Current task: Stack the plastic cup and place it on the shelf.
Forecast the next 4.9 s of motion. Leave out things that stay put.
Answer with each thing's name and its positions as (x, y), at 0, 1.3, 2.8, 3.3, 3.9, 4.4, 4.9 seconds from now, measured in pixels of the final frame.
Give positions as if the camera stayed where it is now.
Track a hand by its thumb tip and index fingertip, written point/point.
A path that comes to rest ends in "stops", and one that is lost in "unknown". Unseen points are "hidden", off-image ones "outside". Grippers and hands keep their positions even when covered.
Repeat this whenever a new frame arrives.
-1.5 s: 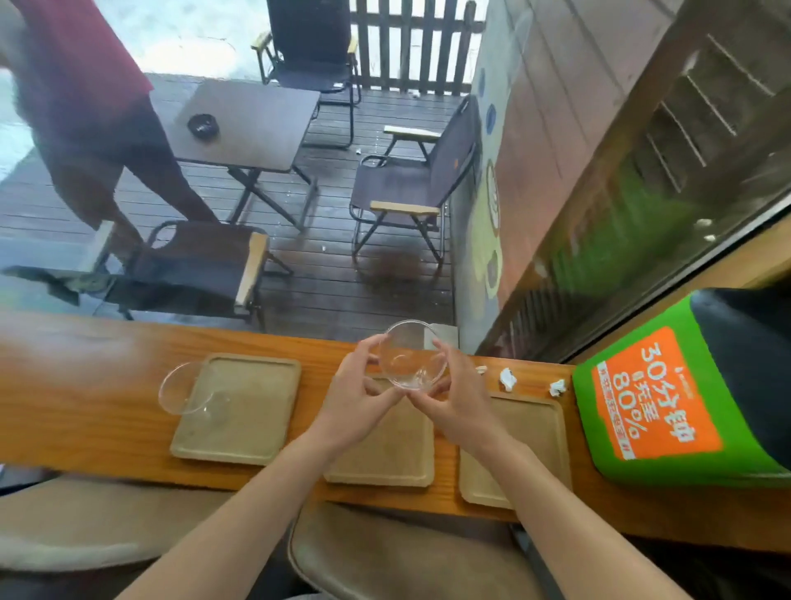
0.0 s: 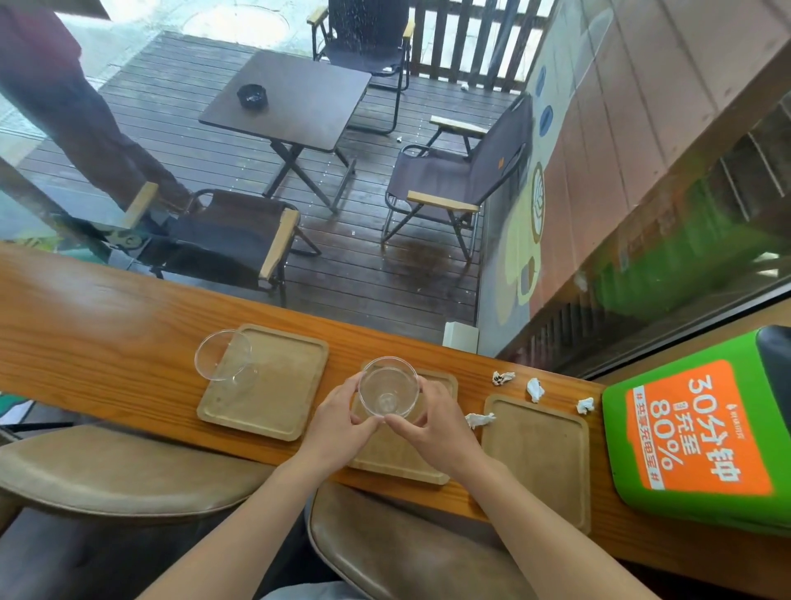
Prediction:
clear plastic cup: (227, 359) (227, 359) (227, 359) (239, 360) (265, 356) (334, 331) (398, 324)
left hand: (389, 415)/(371, 366) (384, 424)/(379, 390) (201, 386)/(189, 382) (207, 380)/(210, 333) (236, 371)/(242, 334) (305, 347)/(312, 306) (370, 342)/(373, 295)
right hand: (380, 413)/(404, 371) (390, 416)/(410, 390) (234, 381)/(261, 354) (214, 383)/(254, 333) (245, 374)/(275, 340) (308, 348)/(347, 321) (372, 345)/(420, 317)

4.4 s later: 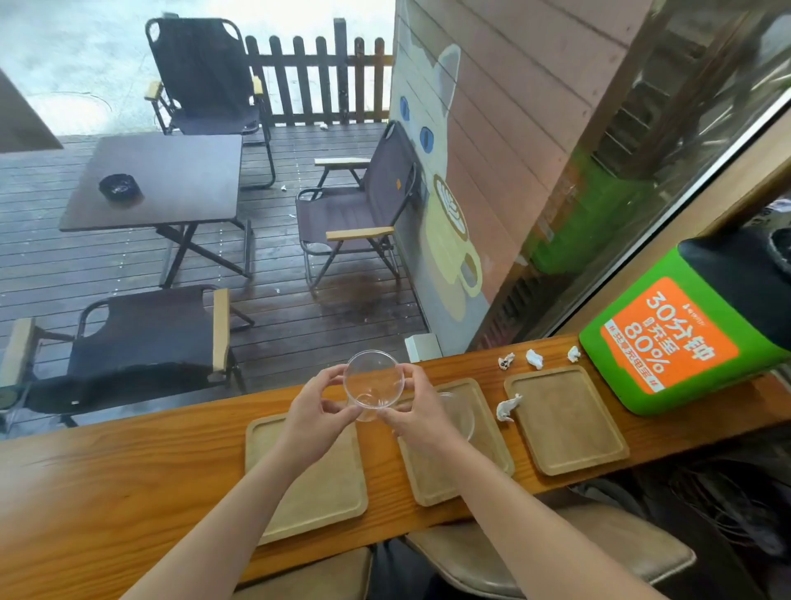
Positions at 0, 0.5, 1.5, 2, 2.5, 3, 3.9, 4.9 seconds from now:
clear plastic cup: (452, 417) (452, 417) (452, 417) (452, 417) (449, 424) (445, 424) (579, 401) outside
clear plastic cup: (450, 422) (450, 422) (450, 422) (450, 422) (447, 429) (444, 429) (571, 410) outside
clear plastic cup: (373, 382) (448, 347) (458, 406) (451, 415) (448, 420) (442, 422) (580, 390) outside
left hand: (364, 408)/(352, 367) (439, 372)/(425, 329) (452, 425)/(439, 386) (444, 438)/(431, 398) (442, 443)/(431, 397) (445, 445)/(419, 398) (583, 426)/(568, 388) outside
right hand: (371, 407)/(392, 366) (445, 374)/(469, 332) (460, 427)/(473, 386) (457, 434)/(463, 395) (455, 440)/(464, 396) (454, 459)/(450, 403) (568, 422)/(582, 389) outside

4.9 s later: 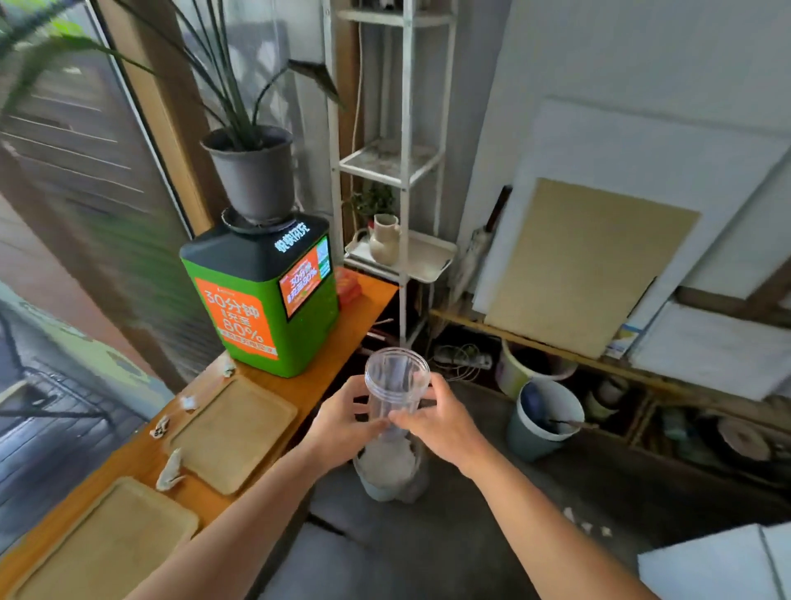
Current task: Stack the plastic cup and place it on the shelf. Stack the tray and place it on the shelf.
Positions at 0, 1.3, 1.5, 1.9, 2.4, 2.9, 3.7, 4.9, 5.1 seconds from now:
clear plastic cup: (395, 390) (462, 249) (473, 230) (452, 228) (431, 235) (431, 237) (432, 240) hidden hidden
clear plastic cup: (394, 401) (462, 254) (473, 233) (452, 230) (432, 237) (431, 239) (433, 241) hidden hidden
clear plastic cup: (397, 380) (462, 249) (470, 234) (449, 232) (428, 239) (428, 241) (431, 243) hidden hidden
left hand: (396, 423)/(384, 383) (462, 268)/(453, 244) (473, 252)/(468, 225) (451, 247)/(443, 225) (433, 254)/(421, 238) (435, 255)/(422, 239) (434, 257)/(416, 248) (393, 382)/(375, 386) (380, 431)/(364, 445)
right hand: (388, 413)/(407, 378) (457, 260)/(468, 249) (468, 249)/(474, 235) (450, 242)/(452, 230) (433, 247)/(431, 234) (433, 251)/(431, 236) (435, 253)/(435, 238) (408, 355)/(400, 348) (387, 402)/(376, 393)

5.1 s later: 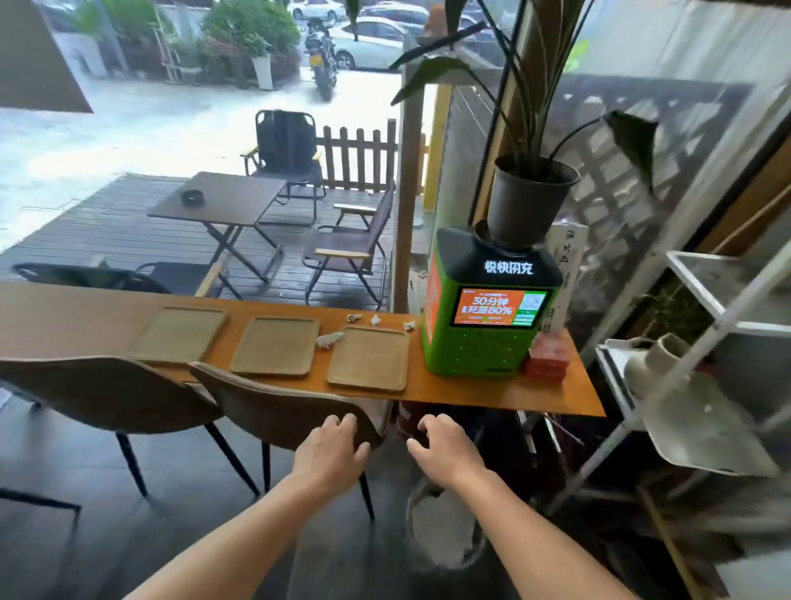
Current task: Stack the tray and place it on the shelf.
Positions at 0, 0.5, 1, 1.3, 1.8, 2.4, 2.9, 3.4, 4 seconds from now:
square wooden tray: (370, 358) (370, 358) (370, 358) (370, 358) (369, 358) (372, 350) (310, 327) (274, 331) (271, 332)
left hand: (371, 436)/(357, 430) (351, 369)/(339, 366) (336, 331)/(332, 321) (341, 341)/(331, 332) (348, 351)/(325, 355) (356, 333)/(347, 341) (293, 315)/(281, 328) (256, 332)/(242, 339) (246, 342)/(238, 345)
right hand: (408, 435)/(418, 425) (367, 381)/(380, 378) (372, 342)/(382, 342) (381, 356)/(401, 346) (389, 356)/(410, 366) (388, 339)/(401, 357) (328, 314)/(342, 331) (294, 335)/(311, 338) (293, 340)/(320, 339)

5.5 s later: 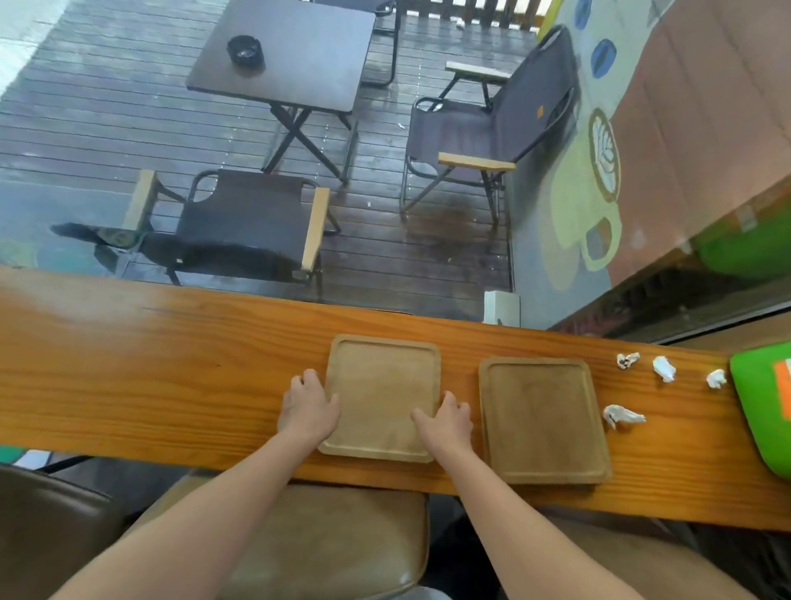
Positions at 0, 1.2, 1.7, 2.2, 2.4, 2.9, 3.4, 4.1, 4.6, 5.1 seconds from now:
square wooden tray: (381, 398) (475, 425) (547, 432) (546, 416) (545, 419) (543, 418) (544, 418) (538, 423) (556, 435) (632, 447)
left hand: (335, 391)/(315, 377) (454, 395)/(429, 394) (525, 415)/(495, 419) (518, 407)/(489, 408) (517, 418)/(486, 415) (509, 420)/(485, 412) (501, 417)/(507, 427) (516, 412)/(483, 425) (538, 430)/(515, 434) (608, 402)/(558, 406)
right hand: (414, 408)/(448, 390) (517, 418)/(543, 425) (589, 416)/(604, 416) (584, 403)/(594, 398) (583, 411)/(597, 403) (581, 409)/(594, 403) (590, 421)/(596, 413) (583, 412)/(598, 417) (600, 434)/(602, 434) (702, 465)/(701, 455)

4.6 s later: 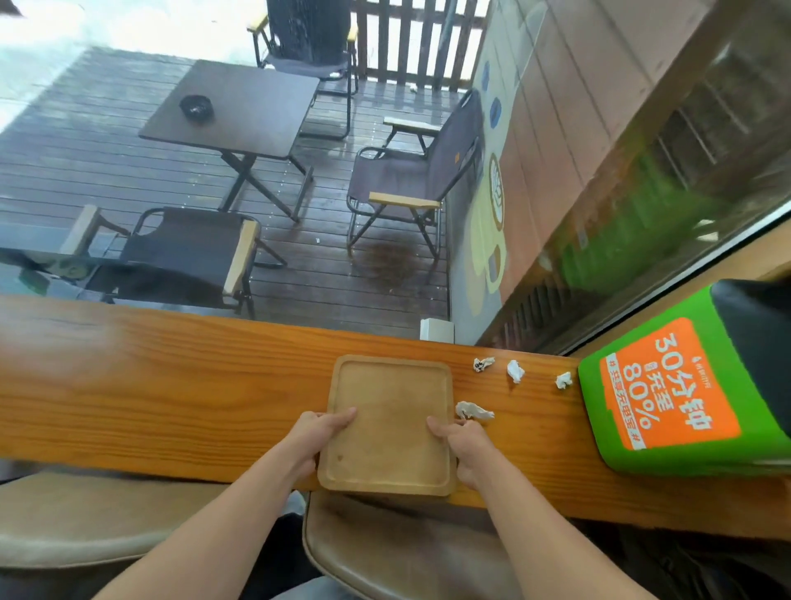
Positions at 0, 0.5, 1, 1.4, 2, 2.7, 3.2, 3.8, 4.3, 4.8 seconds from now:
square wooden tray: (388, 424) (408, 419) (523, 582) outside outside outside outside outside outside outside
left hand: (360, 415)/(352, 424) (373, 374)/(360, 387) (513, 523)/(474, 503) outside outside outside outside outside outside outside
right hand: (422, 421)/(436, 425) (450, 428)/(468, 424) outside outside unknown

